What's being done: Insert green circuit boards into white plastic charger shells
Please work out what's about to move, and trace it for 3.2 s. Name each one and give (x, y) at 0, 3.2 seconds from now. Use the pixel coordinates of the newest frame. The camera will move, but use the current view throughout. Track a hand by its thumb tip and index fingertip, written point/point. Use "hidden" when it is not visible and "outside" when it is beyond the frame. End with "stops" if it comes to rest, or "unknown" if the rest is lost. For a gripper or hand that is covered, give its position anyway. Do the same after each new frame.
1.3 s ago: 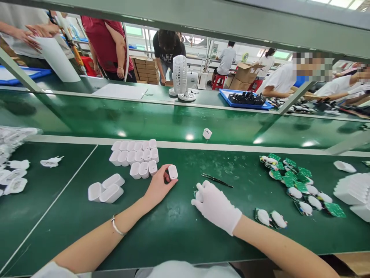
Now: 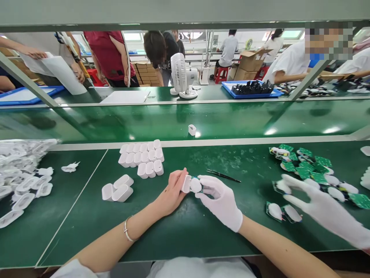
white plastic charger shell: (186, 184) (215, 152)
left hand: (186, 188)/(187, 170) (163, 168)/(162, 163)
right hand: (198, 195)/(199, 182) (213, 148)/(208, 156)

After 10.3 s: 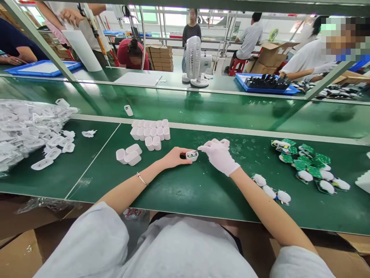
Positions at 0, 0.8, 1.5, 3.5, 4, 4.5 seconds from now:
white plastic charger shell: (191, 155) (191, 156) (191, 156) (307, 128) (234, 139) (232, 114)
black tweezers: (201, 149) (199, 151) (199, 152) (213, 162) stops
right hand: (209, 150)/(199, 150) (205, 151)/(196, 151) (207, 152)/(196, 151) (305, 128)/(293, 124) (233, 142)/(231, 142) (226, 120)/(228, 116)

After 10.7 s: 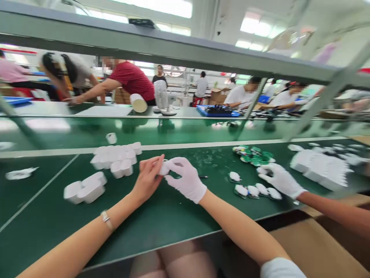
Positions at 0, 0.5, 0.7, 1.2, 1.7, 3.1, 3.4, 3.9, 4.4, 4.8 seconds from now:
white plastic charger shell: (164, 168) (161, 168) (160, 168) (158, 168) (156, 166) (188, 135) stops
white plastic charger shell: (127, 167) (127, 167) (127, 167) (127, 167) (127, 167) (150, 166) (156, 164) (161, 165) (163, 167) (165, 169)
green circuit board with white pad: (235, 177) (235, 177) (235, 177) (235, 177) (235, 177) (235, 177) (230, 171) (219, 168) (186, 151) (175, 172)
right hand: (170, 173)/(164, 165) (165, 167)/(167, 148) (165, 172)/(165, 161) (169, 165)/(169, 157) (167, 172)/(163, 165) (208, 153)/(214, 152) (228, 181)/(231, 178) (215, 172)/(217, 166) (187, 159)/(186, 147) (182, 178)/(179, 169)

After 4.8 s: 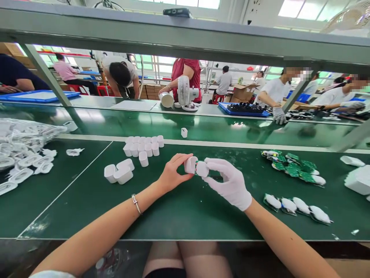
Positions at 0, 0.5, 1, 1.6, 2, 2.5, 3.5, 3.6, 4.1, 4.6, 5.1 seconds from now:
white plastic charger shell: (190, 164) (192, 167) (196, 172) (197, 169) (195, 165) (195, 167) (201, 170) (195, 166) (191, 170) stops
green circuit board with white pad: (202, 169) (200, 170) (201, 175) (199, 172) (209, 169) (201, 170) (198, 172) (194, 167) stops
black tweezers: (212, 176) (212, 176) (212, 176) (212, 176) (212, 176) (212, 176) (212, 176) (212, 176) (207, 164) (203, 166) (201, 166)
left hand: (191, 172)/(194, 156) (190, 171)/(199, 158) (196, 176)/(202, 163) (195, 174)/(200, 162) (190, 168)/(197, 157) (191, 170)/(199, 161) (197, 179)/(202, 162) (192, 176)/(197, 161) (191, 178)/(194, 170) (195, 178)/(193, 175) (194, 178)/(192, 175)
right hand: (207, 177)/(207, 167) (207, 174)/(198, 169) (204, 179)/(201, 154) (201, 181)/(198, 167) (211, 177)/(214, 163) (207, 176)/(202, 168) (206, 173)/(202, 169) (209, 175)/(208, 169) (214, 164)/(204, 163) (211, 167)/(199, 165) (210, 165)/(198, 165)

